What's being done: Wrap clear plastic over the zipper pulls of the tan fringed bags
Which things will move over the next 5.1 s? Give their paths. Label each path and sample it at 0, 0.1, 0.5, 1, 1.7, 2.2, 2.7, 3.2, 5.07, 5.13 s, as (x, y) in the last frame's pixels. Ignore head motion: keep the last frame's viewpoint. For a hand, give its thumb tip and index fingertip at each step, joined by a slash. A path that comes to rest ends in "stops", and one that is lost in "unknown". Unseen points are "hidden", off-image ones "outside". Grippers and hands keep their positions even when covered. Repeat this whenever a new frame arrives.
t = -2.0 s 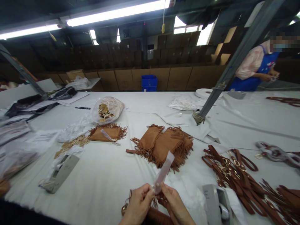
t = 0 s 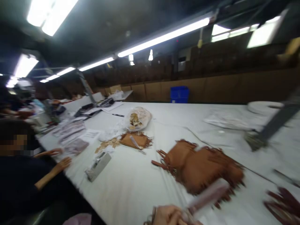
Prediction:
clear plastic sleeve: hidden (198, 201) (200, 205) (201, 201) (203, 199) (200, 200) (203, 203) (203, 211) hidden hidden

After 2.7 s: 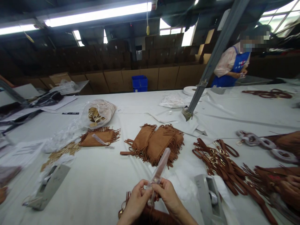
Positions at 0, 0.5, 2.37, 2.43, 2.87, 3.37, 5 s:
tan fringed bag: (151, 216) (154, 216) hidden hidden (152, 216) (151, 212) (162, 221)
clear plastic sleeve: (160, 168) (160, 174) hidden hidden (148, 176) (147, 173) (164, 196)
right hand: (151, 184)/(152, 185) (151, 186)/(152, 189) outside outside (186, 199)/(184, 201) (184, 199)/(183, 204) (176, 180)/(174, 179)

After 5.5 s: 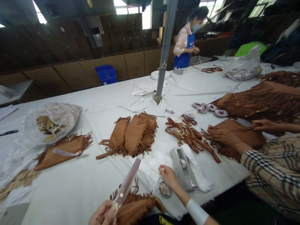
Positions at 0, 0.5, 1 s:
tan fringed bag: (132, 208) (124, 207) (122, 208)
clear plastic sleeve: (128, 181) (116, 176) (115, 175)
right hand: (159, 167)/(159, 167) (166, 167)/(165, 167) (163, 193)/(164, 182)

